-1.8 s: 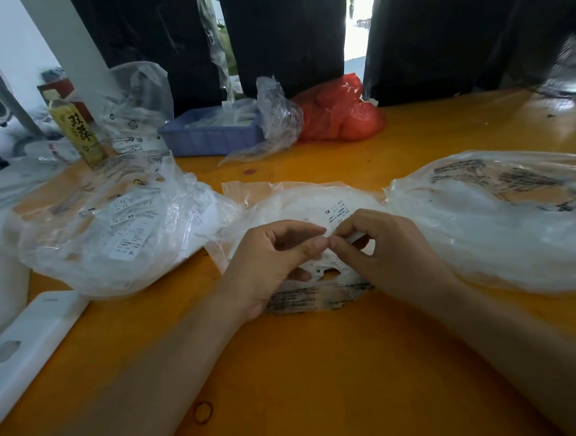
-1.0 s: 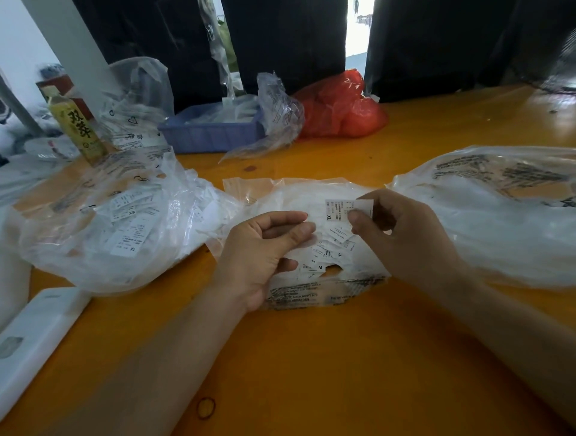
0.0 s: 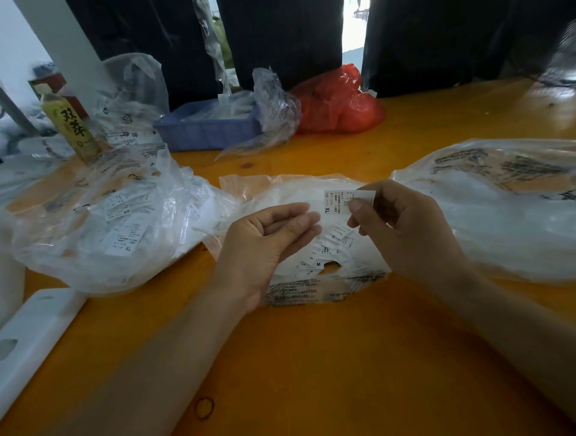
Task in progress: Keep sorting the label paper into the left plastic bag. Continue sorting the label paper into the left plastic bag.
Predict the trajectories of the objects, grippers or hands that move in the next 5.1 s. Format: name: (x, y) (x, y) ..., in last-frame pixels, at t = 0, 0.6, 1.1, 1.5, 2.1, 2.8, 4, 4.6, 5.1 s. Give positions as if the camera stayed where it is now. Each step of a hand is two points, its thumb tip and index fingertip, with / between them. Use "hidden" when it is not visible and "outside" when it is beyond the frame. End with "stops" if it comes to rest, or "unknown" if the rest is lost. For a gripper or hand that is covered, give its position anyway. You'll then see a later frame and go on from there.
white XL size label: (347, 201) (343, 214) (334, 229) (314, 235) (133, 170) hidden hidden hidden hidden
small clear plastic sleeve: (309, 225) (311, 226) (314, 235) (312, 235) (133, 170) hidden hidden hidden hidden
small clear plastic sleeve: hidden hidden hidden hidden hidden hidden (329, 231) (309, 234) (307, 228)
left hand: (307, 220)/(311, 206) (308, 219)/(311, 206) (319, 225)/(321, 214) (315, 219)/(316, 207) (133, 173)/(143, 162) (134, 197)/(140, 176) (326, 222)/(320, 218) (307, 226)/(300, 220) (307, 220)/(310, 215)
right hand: (354, 201)/(350, 202) (348, 212)/(348, 218) (335, 227)/(335, 220) (329, 228)/(323, 221) (460, 182)/(452, 195) (409, 168)/(411, 167) (341, 216)/(346, 226) (337, 235)/(340, 222) (342, 217)/(342, 206)

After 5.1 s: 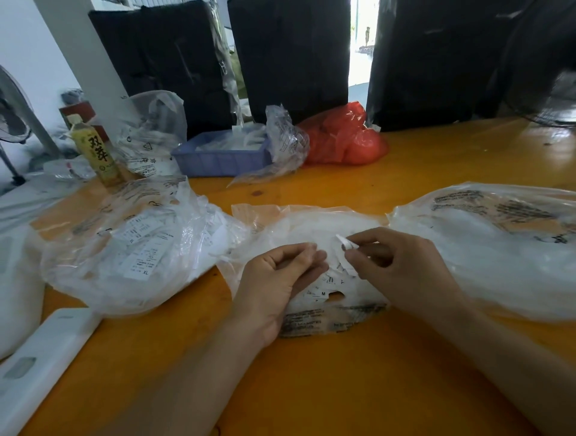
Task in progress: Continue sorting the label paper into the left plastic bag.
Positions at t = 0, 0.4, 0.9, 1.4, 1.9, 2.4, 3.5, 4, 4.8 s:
white XXL size label: (347, 244) (363, 237) (365, 246) (344, 268) (342, 265) (330, 279) (157, 213) hidden hidden
small clear plastic sleeve: (314, 259) (320, 265) (326, 268) (329, 275) (329, 275) (327, 279) (157, 213) hidden hidden
left hand: (314, 252)/(317, 247) (321, 251)/(326, 247) (325, 260)/(329, 253) (328, 262)/(335, 253) (329, 256)/(332, 244) (333, 257)/(337, 246) (154, 230)/(165, 225) (179, 203)/(194, 191) (306, 247)/(301, 248)
right hand: (346, 250)/(347, 239) (366, 234)/(368, 223) (357, 243)/(353, 235) (352, 258)/(337, 251) (350, 249)/(353, 244) (342, 255)/(341, 248) (469, 244)/(462, 255) (422, 209)/(422, 205) (354, 248)/(354, 251)

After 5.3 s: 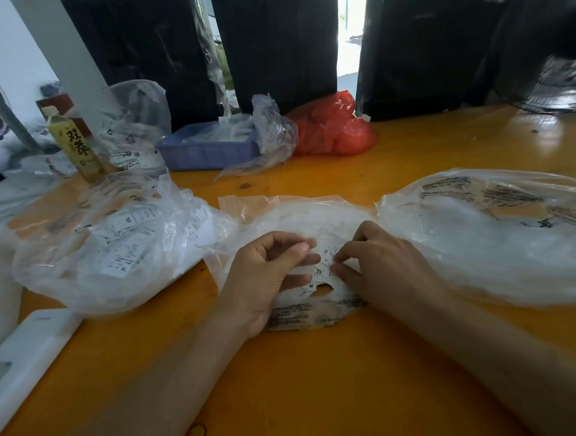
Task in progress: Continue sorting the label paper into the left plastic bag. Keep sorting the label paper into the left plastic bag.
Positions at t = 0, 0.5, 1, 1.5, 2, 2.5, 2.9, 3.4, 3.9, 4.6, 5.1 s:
white printed size label: hidden hidden (322, 256) (342, 225) (361, 223) (343, 238) (339, 248) (330, 250) (326, 249) (316, 249) (311, 245)
small clear plastic sleeve: (304, 253) (302, 249) (304, 249) (306, 251) (314, 256) (319, 260) (318, 260) (318, 263) (319, 256) (313, 251) (308, 247)
left hand: (305, 246)/(308, 240) (296, 236)/(305, 234) (296, 234)/(305, 237) (301, 239)/(311, 240) (311, 248)/(317, 241) (321, 257)/(323, 244) (322, 255)/(322, 240) (319, 261)/(317, 240) (317, 250)/(313, 236) (310, 251)/(307, 225) (312, 247)/(304, 219)
right hand: (328, 260)/(331, 253) (332, 255)/(331, 259) (329, 260)/(331, 264) (352, 219)/(355, 223) (351, 226)/(354, 207) (339, 237)/(334, 232) (340, 244)/(330, 239) (339, 237)/(341, 220) (335, 240)/(335, 227) (338, 237)/(340, 223) (330, 244)/(332, 227)

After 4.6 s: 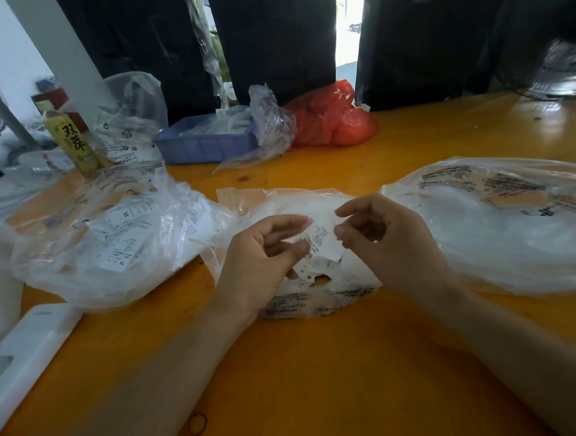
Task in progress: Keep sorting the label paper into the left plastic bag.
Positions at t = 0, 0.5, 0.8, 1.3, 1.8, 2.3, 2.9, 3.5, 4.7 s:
white printed size label: (314, 240) (309, 237) (150, 182) hidden hidden hidden hidden hidden hidden
small clear plastic sleeve: (311, 243) (306, 239) (150, 182) hidden hidden hidden hidden hidden hidden
small clear plastic sleeve: hidden hidden hidden hidden hidden hidden (326, 247) (310, 250) (302, 245)
left hand: (308, 243)/(305, 217) (310, 238)/(302, 211) (144, 188)/(156, 169) (114, 225)/(120, 215) (128, 225)/(140, 198) (267, 217)/(286, 214) (315, 229)/(325, 233) (321, 241)/(316, 230) (301, 235)/(306, 232)
right hand: (337, 228)/(338, 214) (328, 235)/(330, 218) (413, 191)/(408, 203) (448, 210)/(445, 218) (451, 190)/(441, 195) (417, 177)/(430, 194) (327, 220)/(336, 241) (327, 230)/(330, 247) (347, 216)/(343, 223)

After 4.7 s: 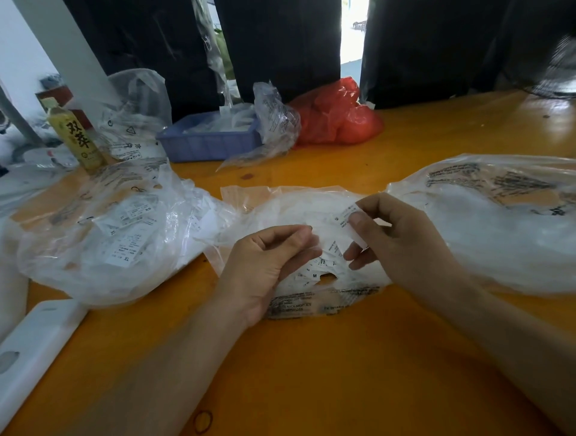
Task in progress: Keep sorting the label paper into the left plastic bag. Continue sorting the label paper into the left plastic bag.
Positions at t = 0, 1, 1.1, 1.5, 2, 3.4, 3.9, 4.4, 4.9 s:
white printed size label: (355, 225) (331, 246) (325, 248) (310, 250) (263, 194) hidden hidden hidden hidden
small clear plastic sleeve: (308, 243) (313, 249) (314, 250) (309, 250) (264, 194) hidden hidden hidden hidden
small clear plastic sleeve: hidden hidden hidden hidden hidden (394, 199) (318, 236) (318, 238) (302, 244)
left hand: (308, 233)/(312, 230) (316, 232)/(318, 228) (317, 234)/(320, 227) (310, 227)/(313, 226) (248, 202)/(256, 181) (321, 232)/(333, 216) (321, 241)/(325, 225) (322, 233)/(316, 231) (308, 227)/(299, 231)
right hand: (353, 214)/(350, 221) (333, 241)/(331, 223) (333, 238)/(333, 216) (325, 239)/(326, 240) (376, 194)/(377, 194) (406, 162)/(404, 194) (348, 213)/(340, 228) (332, 230)/(341, 248) (346, 246)/(350, 229)

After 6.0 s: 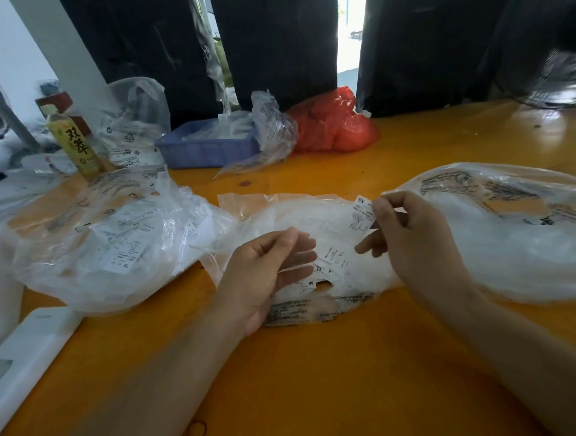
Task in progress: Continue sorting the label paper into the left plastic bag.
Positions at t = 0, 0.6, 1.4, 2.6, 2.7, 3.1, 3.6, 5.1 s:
white XS size label: (363, 214) (351, 224) (353, 216) (337, 240) (338, 238) (341, 230) (333, 248) (334, 242)
small clear plastic sleeve: (298, 243) (302, 244) (308, 249) (311, 257) stops
left hand: (293, 228)/(309, 236) (302, 235)/(301, 232) (305, 236)/(315, 231) (309, 245)/(315, 237) (308, 245)/(313, 239) (307, 251)/(312, 238) (313, 251)/(315, 239) (312, 253)/(316, 237)
right hand: (379, 198)/(371, 208) (361, 214)/(345, 217) (353, 217)/(349, 206) (349, 231)/(339, 229) (349, 230)/(339, 228) (351, 224)/(342, 219) (343, 239)/(333, 234) (343, 236)/(337, 223)

